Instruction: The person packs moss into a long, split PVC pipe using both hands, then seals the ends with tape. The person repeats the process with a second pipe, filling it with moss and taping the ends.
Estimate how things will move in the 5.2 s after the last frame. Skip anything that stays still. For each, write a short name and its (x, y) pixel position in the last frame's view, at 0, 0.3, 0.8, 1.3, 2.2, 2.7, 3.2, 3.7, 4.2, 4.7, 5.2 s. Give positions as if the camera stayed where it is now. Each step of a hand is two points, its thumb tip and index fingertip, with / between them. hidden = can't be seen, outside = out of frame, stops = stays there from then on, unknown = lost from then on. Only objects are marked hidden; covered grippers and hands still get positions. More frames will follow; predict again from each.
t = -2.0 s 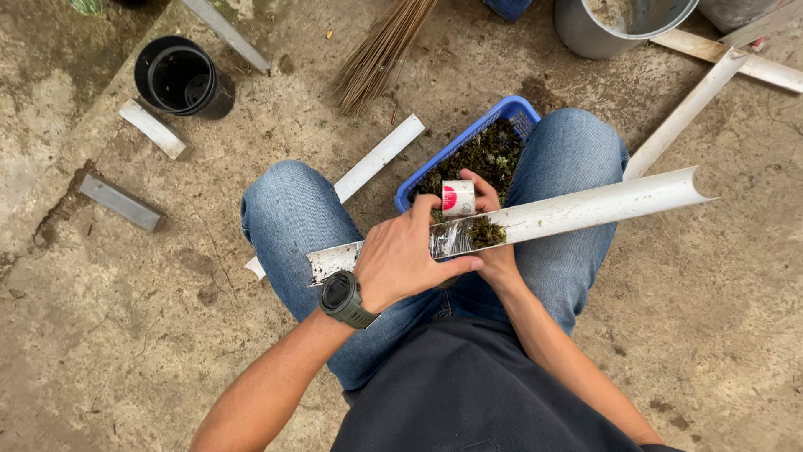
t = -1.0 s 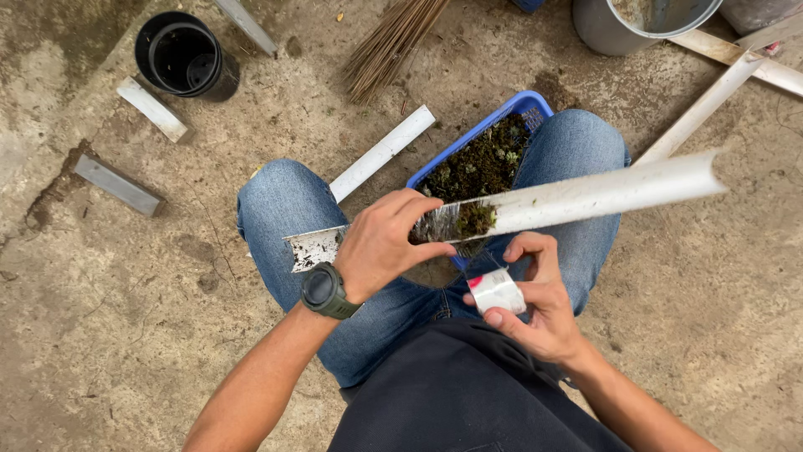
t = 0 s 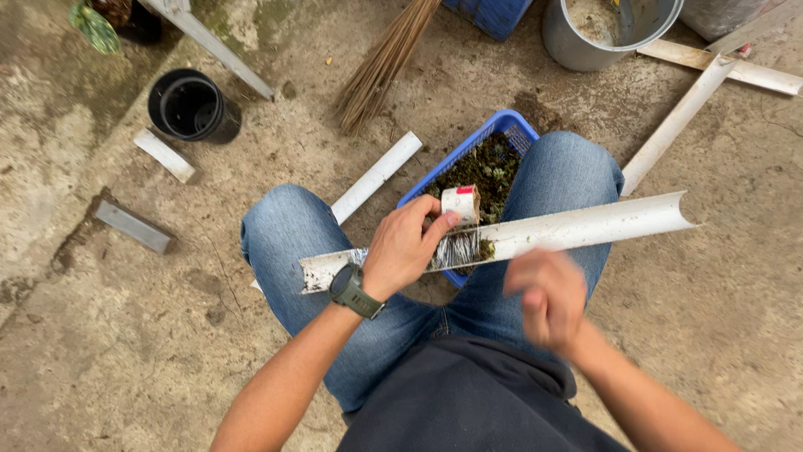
white split PVC pipe with taped moss: (497, 241) (504, 235) (503, 220) (467, 114) (452, 181) (453, 179) (431, 161) (413, 170) (418, 172) (423, 173) (440, 179)
roll of clear tape: (460, 206) (462, 202) (456, 193) (432, 104) (414, 163) (416, 164) (426, 191) (431, 201) (401, 120) (393, 129) (411, 137)
left hand: (453, 217)/(439, 219) (457, 211)/(445, 213) (463, 256)/(443, 183) (429, 162)/(417, 107) (416, 212)/(419, 174) (416, 209)/(418, 173) (401, 195)/(396, 160) (391, 196)/(388, 159) (394, 200)/(392, 161) (393, 205)/(399, 151) (404, 214)/(414, 161)
right hand: (513, 279)/(498, 272) (466, 247)/(487, 212) (457, 214)/(460, 206) (443, 145)/(430, 109) (438, 190)/(420, 170) (427, 177)/(435, 166) (420, 210)/(416, 193) (437, 227)/(421, 204) (413, 141)/(406, 138) (413, 149)/(413, 124) (437, 178)/(440, 146)

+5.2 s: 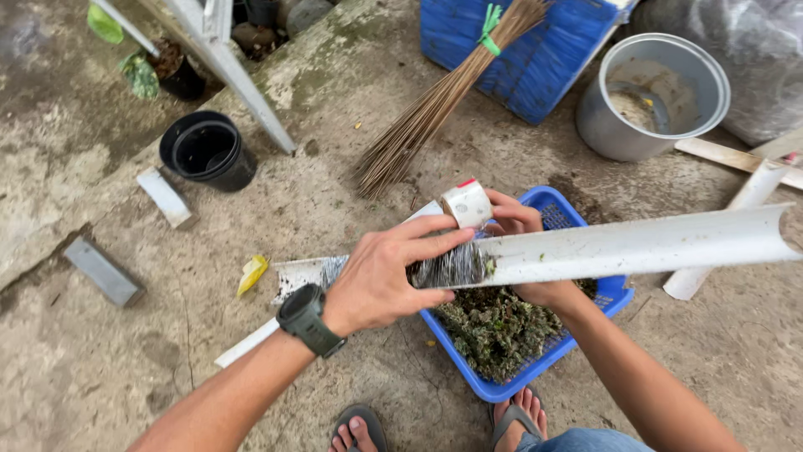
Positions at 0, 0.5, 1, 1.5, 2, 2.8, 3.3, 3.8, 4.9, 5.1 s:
white split PVC pipe with taped moss: (504, 261) (510, 281) (512, 271) (472, 225) (464, 238) (487, 268) (500, 266) (504, 278) (464, 249) (454, 254)
roll of clear tape: (467, 203) (480, 199) (482, 195) (481, 293) (485, 309) (467, 226) (477, 220) (484, 234) (479, 238) (468, 234)
left hand: (446, 303)/(471, 232) (453, 317)/(461, 225) (450, 298)/(457, 248) (435, 259)/(423, 217) (423, 268)/(415, 237) (440, 305)/(473, 254) (441, 310)/(475, 242) (450, 322)/(477, 251) (447, 282)/(448, 235) (442, 283)/(437, 238)
right hand: (490, 261)/(499, 221) (470, 233)/(463, 213) (471, 234)/(467, 212) (474, 325)/(468, 303) (483, 347)/(477, 312) (474, 220)/(469, 225) (525, 278)/(524, 234) (494, 275)/(479, 246) (481, 234)/(481, 225) (468, 262)/(471, 228)

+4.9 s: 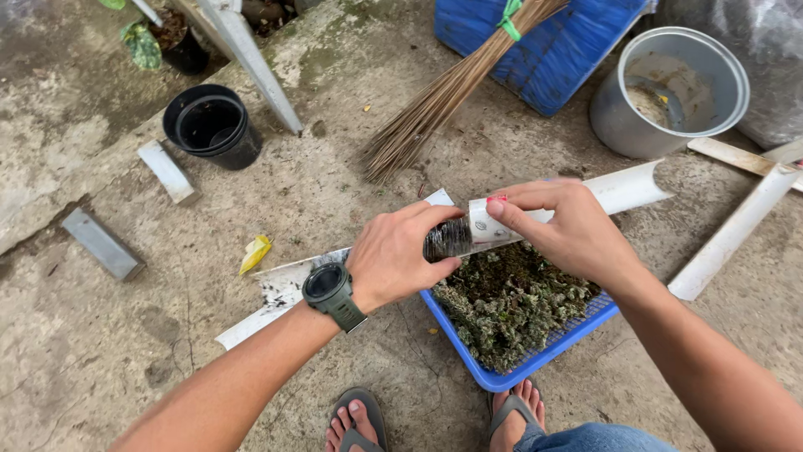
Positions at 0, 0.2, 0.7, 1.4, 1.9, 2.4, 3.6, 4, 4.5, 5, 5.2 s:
white split PVC pipe with taped moss: (474, 230) (463, 234) (453, 228) (465, 216) (459, 227) (466, 231) (478, 222) (484, 245) (473, 234) (472, 232) (479, 226)
roll of clear tape: (491, 218) (479, 214) (467, 197) (460, 191) (460, 199) (468, 190) (500, 257) (520, 247) (481, 190) (484, 181) (483, 175)
left hand: (455, 263)/(458, 215) (450, 264)/(445, 217) (449, 263)/(443, 214) (460, 218)/(437, 186) (455, 223)/(433, 192) (456, 271)/(441, 226) (459, 256)/(459, 203) (461, 276)/(468, 226) (460, 271)/(478, 208) (459, 270)/(485, 194) (460, 264)/(486, 193)
right hand: (494, 214)/(492, 206) (479, 243)/(482, 208) (469, 210)/(465, 190) (482, 220)/(462, 189) (482, 219)/(467, 200) (468, 170)/(488, 195) (482, 286)/(475, 247) (511, 288)/(493, 252) (475, 166)/(474, 200) (514, 199)/(531, 190) (503, 206)/(521, 194)

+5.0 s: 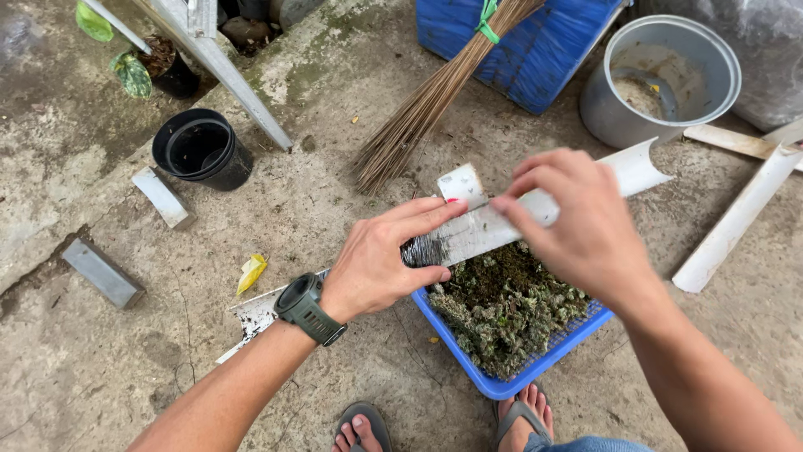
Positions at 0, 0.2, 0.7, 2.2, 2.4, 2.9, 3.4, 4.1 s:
white split PVC pipe with taped moss: (454, 240) (461, 232) (457, 239) (421, 207) (414, 209) (413, 218) (382, 226) (324, 277)
roll of clear tape: (462, 187) (463, 180) (469, 187) (449, 184) (444, 183) (455, 183) (514, 200) (622, 369)
left hand: (444, 279)/(463, 201) (445, 273)/(464, 199) (445, 277)/(464, 201) (441, 217)/(432, 187) (437, 214)/(426, 193) (437, 225)/(427, 203) (408, 221)/(398, 212) (337, 263)/(335, 257)
right hand: (493, 203)/(511, 193) (485, 210)/(502, 196) (477, 207)/(493, 202) (443, 183)/(453, 169) (436, 185)/(446, 169) (432, 199)/(445, 181) (489, 214)/(499, 193) (586, 361)/(605, 335)

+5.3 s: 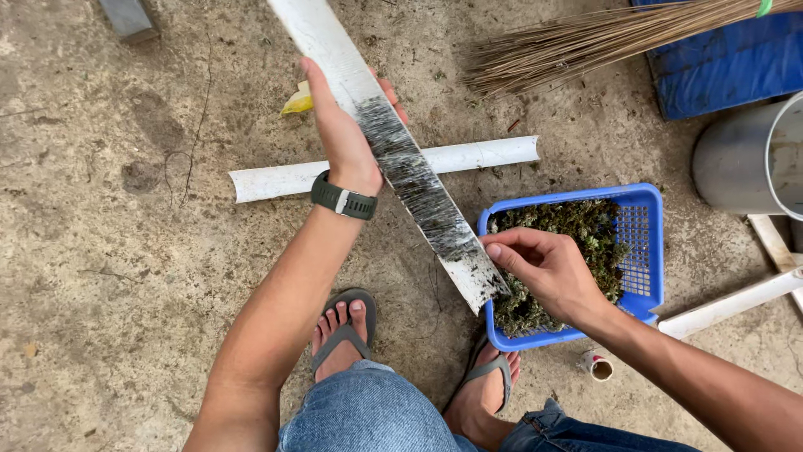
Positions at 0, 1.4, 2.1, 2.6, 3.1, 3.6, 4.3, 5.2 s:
white split PVC pipe with taped moss: (361, 98) (426, 131) (446, 144) (298, 137) (148, 184) (160, 182) (157, 191) (192, 180)
left hand: (298, 68)/(372, 72) (387, 127)/(446, 123) (415, 154)/(472, 156) (292, 174)/(325, 178) (130, 205)/(149, 210) (137, 200)/(141, 200) (222, 298)/(195, 280) (376, 184)/(379, 141)
right hand: (495, 253)/(484, 246) (443, 284)/(452, 255) (473, 238)/(455, 251) (454, 290)/(455, 265) (455, 308)/(453, 288) (456, 302)/(453, 285) (459, 313)/(449, 287) (514, 245)/(511, 237)

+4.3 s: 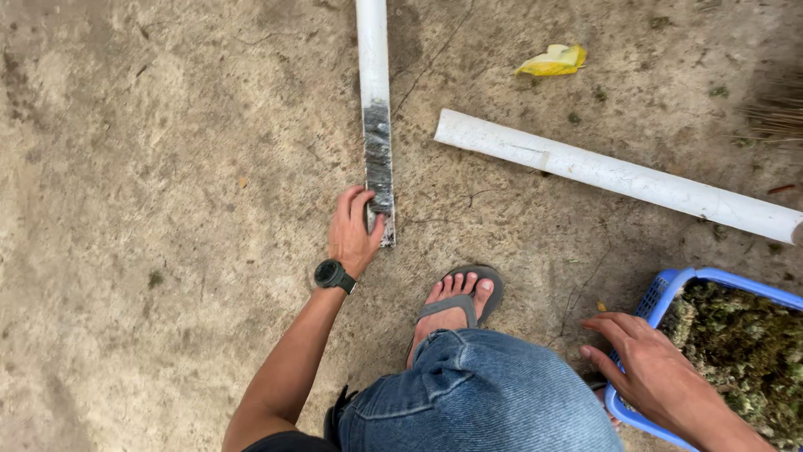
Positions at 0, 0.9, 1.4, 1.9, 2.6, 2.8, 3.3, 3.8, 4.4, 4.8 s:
white split PVC pipe with taped moss: (375, 104) (407, 106) stops
white split PVC pipe: (611, 175) (627, 176) (581, 101) (790, 229) outside outside outside outside outside outside
handful of moss: hidden hidden hidden hidden hidden hidden hidden hidden outside (720, 287)
left hand: (379, 216)/(369, 190) (558, 184)/(589, 144) (537, 101)/(545, 90) (620, 201)/(671, 154) (770, 348)/outside (763, 350)/outside (698, 252)/(685, 240) (661, 250)/(636, 245) (668, 264)/(671, 264) (667, 269)/(694, 259)
right hand: (585, 352)/(585, 321) (697, 324)/(693, 314) outside outside outside outside (749, 404)/(784, 388) (767, 405)/(797, 387) outside (710, 320)/(710, 281)

